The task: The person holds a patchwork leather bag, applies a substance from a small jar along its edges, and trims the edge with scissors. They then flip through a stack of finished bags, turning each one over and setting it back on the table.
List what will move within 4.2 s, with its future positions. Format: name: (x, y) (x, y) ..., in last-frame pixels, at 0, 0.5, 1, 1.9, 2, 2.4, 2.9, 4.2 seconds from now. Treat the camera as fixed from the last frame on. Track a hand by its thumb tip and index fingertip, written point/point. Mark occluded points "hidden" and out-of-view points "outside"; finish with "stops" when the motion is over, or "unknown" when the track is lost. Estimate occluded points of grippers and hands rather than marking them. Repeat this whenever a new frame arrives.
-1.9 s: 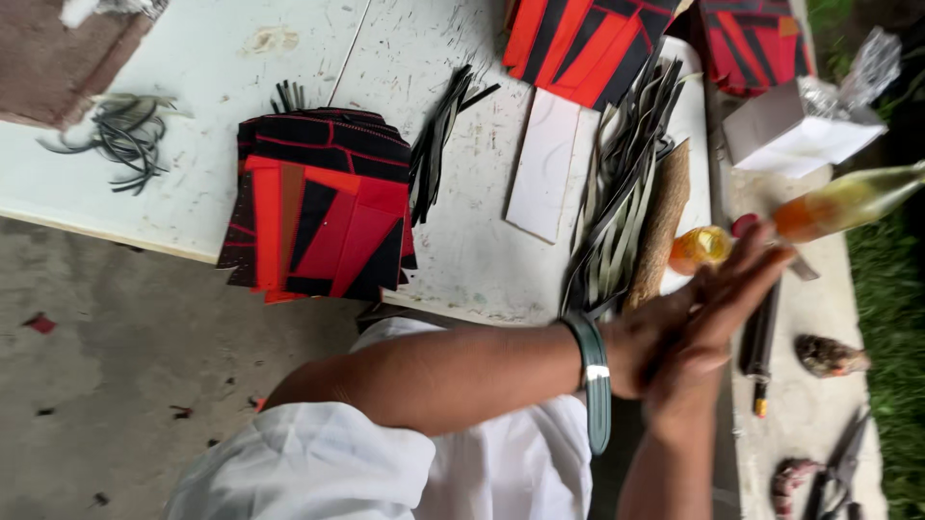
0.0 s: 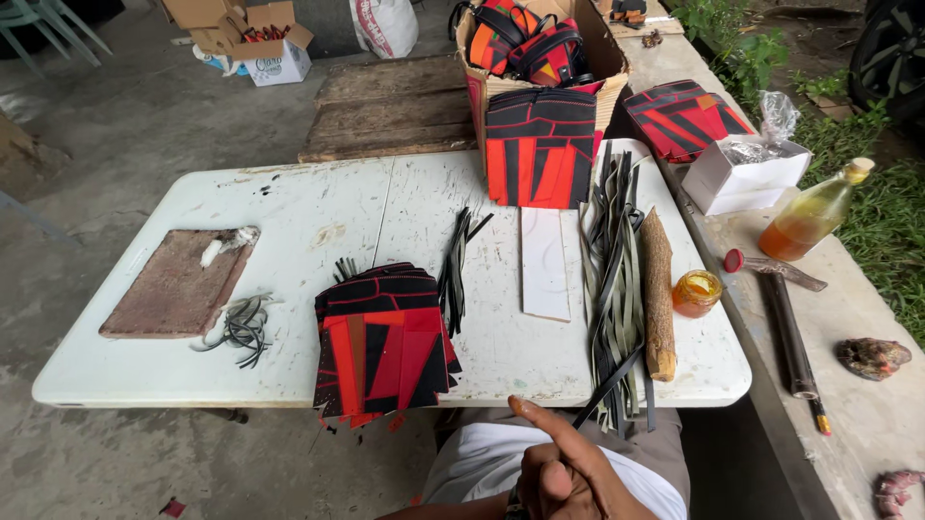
red and black patchwork leather bag: (380, 344) (380, 344) (380, 344) (460, 286) (506, 288) (539, 347) (530, 377) (550, 389)
right hand: (540, 489)/(521, 412) outside/(525, 411) (561, 455)/(516, 345) (538, 308)/(570, 248) (591, 311)/(628, 254) (618, 370)/(659, 315) (576, 374)/(599, 320) (630, 386)/(655, 333)

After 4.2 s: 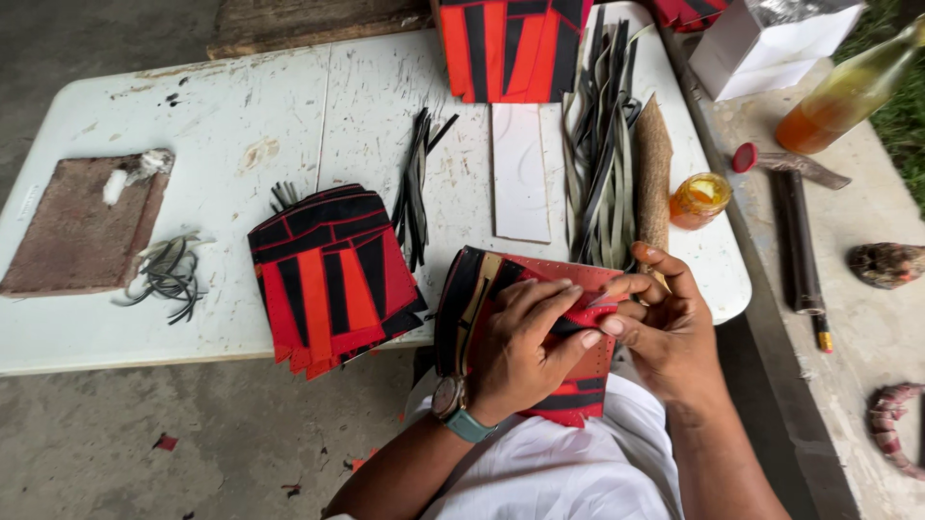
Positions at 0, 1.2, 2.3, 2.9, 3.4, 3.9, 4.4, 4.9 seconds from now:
left hand: (594, 337)/(574, 292) (587, 312)/(574, 284) (575, 302)/(574, 284) (579, 307)/(577, 289) (576, 308)/(566, 287) (577, 307)/(570, 285) (576, 310)/(569, 289) (571, 296)/(566, 275)
right hand: (616, 311)/(646, 251) (762, 248)/(720, 205) (613, 344)/(600, 296) (626, 348)/(623, 281) (610, 344)/(607, 297) (600, 348)/(598, 314) (610, 347)/(615, 291) (592, 335)/(594, 284)

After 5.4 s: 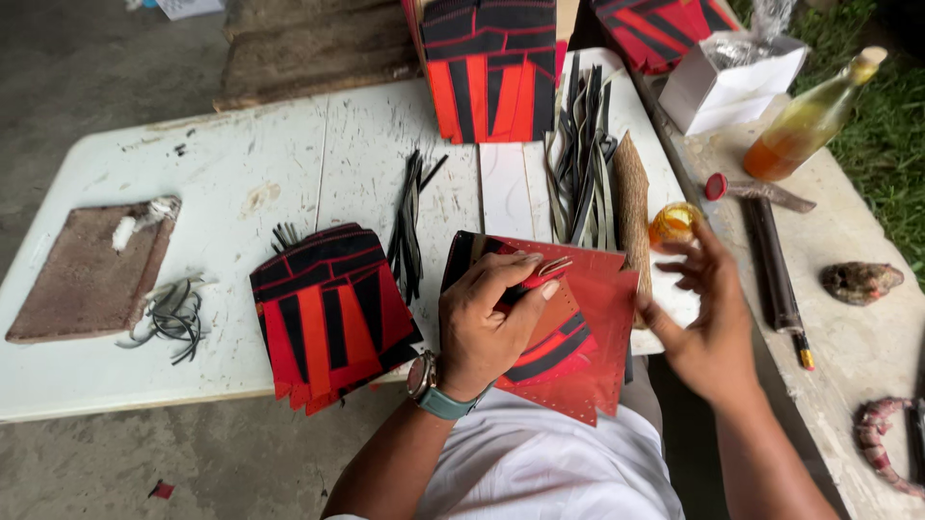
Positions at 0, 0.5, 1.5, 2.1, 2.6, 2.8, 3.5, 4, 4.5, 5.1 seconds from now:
red and black patchwork leather bag: (546, 321) (528, 303) (507, 277) (494, 290) (511, 305) (506, 293) (501, 296) (500, 293) stops
left hand: (546, 285)/(531, 265) (520, 251)/(507, 231) (559, 340)/(573, 274) (545, 307)/(554, 260) (554, 284)/(554, 255) (555, 287)/(544, 267) (565, 276)/(545, 265) (572, 278)/(546, 268) stops
right hand: (636, 300)/(698, 221) (632, 319)/(708, 229) (583, 297)/(630, 215) (568, 296)/(616, 215) (581, 273)/(620, 199) (669, 251)/(682, 201) (669, 255)/(672, 217) (612, 318)/(601, 246) (598, 313)/(586, 271) (610, 312)/(605, 258)

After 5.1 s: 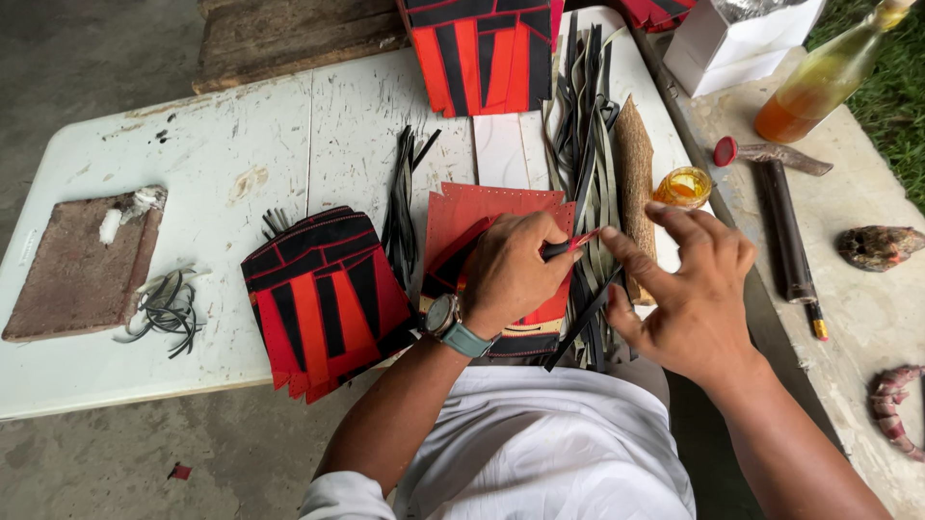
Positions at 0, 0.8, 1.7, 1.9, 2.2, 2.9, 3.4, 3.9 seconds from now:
red and black patchwork leather bag: (496, 270) (497, 272) (550, 272) (534, 282) (497, 265) (521, 190) (518, 206) (519, 231)
left hand: (578, 252)/(553, 246) (574, 251)/(553, 244) (502, 247)/(481, 224) (480, 234)/(458, 212) (453, 199)/(444, 180) (615, 186)/(588, 110) (589, 202)/(563, 164) (570, 211)/(558, 191)
right hand: (614, 289)/(607, 234) (598, 300)/(589, 250) (609, 265)/(681, 175) (602, 258)/(697, 146) (594, 240)/(646, 110) (618, 164)/(636, 84) (605, 190)/(625, 113) (706, 239)/(708, 210)

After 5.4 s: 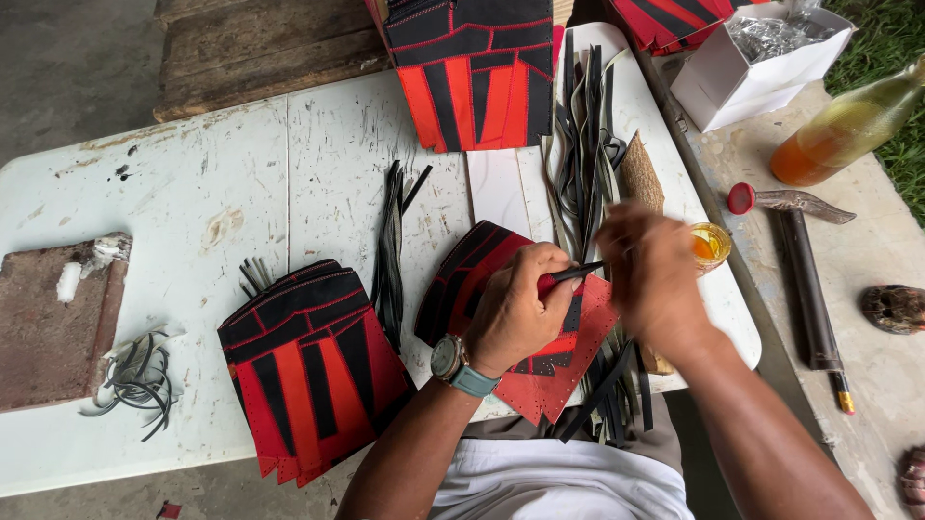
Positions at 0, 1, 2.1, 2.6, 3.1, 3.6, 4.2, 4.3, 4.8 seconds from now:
left hand: (573, 280)/(557, 253) (572, 260)/(537, 220) (569, 278)/(546, 265) (570, 273)/(546, 262) (581, 275)/(557, 259) (580, 275)/(556, 260) (583, 276)/(559, 261) (582, 276)/(559, 261) (577, 281)/(557, 274)
right hand: (611, 246)/(625, 201) (588, 280)/(548, 235) (600, 332)/(603, 258) (599, 324)/(594, 277) (635, 287)/(641, 227) (623, 313)/(612, 252) (629, 319)/(601, 273) (634, 315)/(612, 270) (631, 325)/(619, 259)

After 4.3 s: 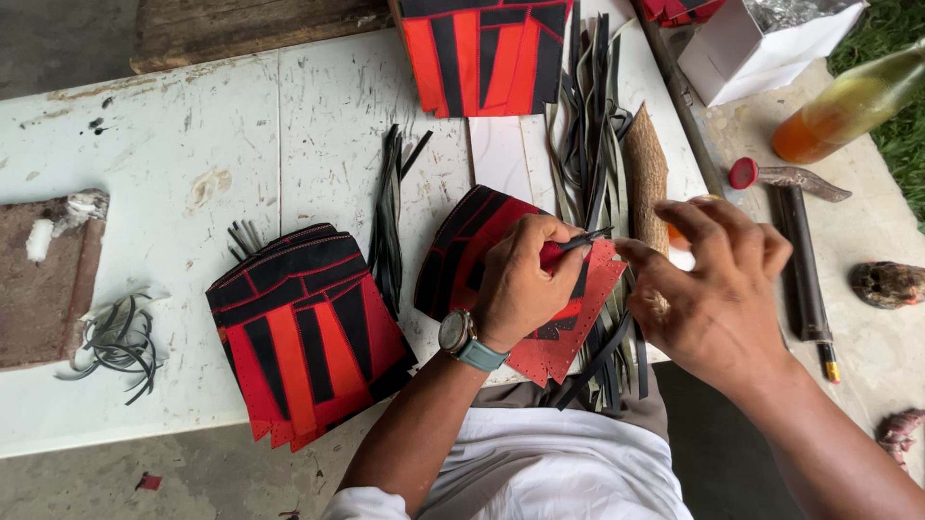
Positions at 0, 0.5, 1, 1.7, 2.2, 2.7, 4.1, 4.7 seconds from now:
red and black patchwork leather bag: (516, 282) (516, 275) (518, 282) (515, 284) (511, 285) (512, 289) (504, 279) (502, 268)
left hand: (582, 249)/(560, 233) (578, 253)/(559, 244) (589, 252)/(569, 229) (586, 248)/(568, 229) (579, 249)/(560, 231) (581, 251)/(560, 229) (547, 209)/(519, 189) (445, 185)/(395, 170)
right hand: (633, 288)/(614, 242) (629, 297)/(621, 231) (635, 292)/(611, 231) (642, 282)/(623, 248) (649, 282)/(624, 232) (710, 248)/(709, 224) (617, 311)/(663, 223) (559, 290)/(614, 199)

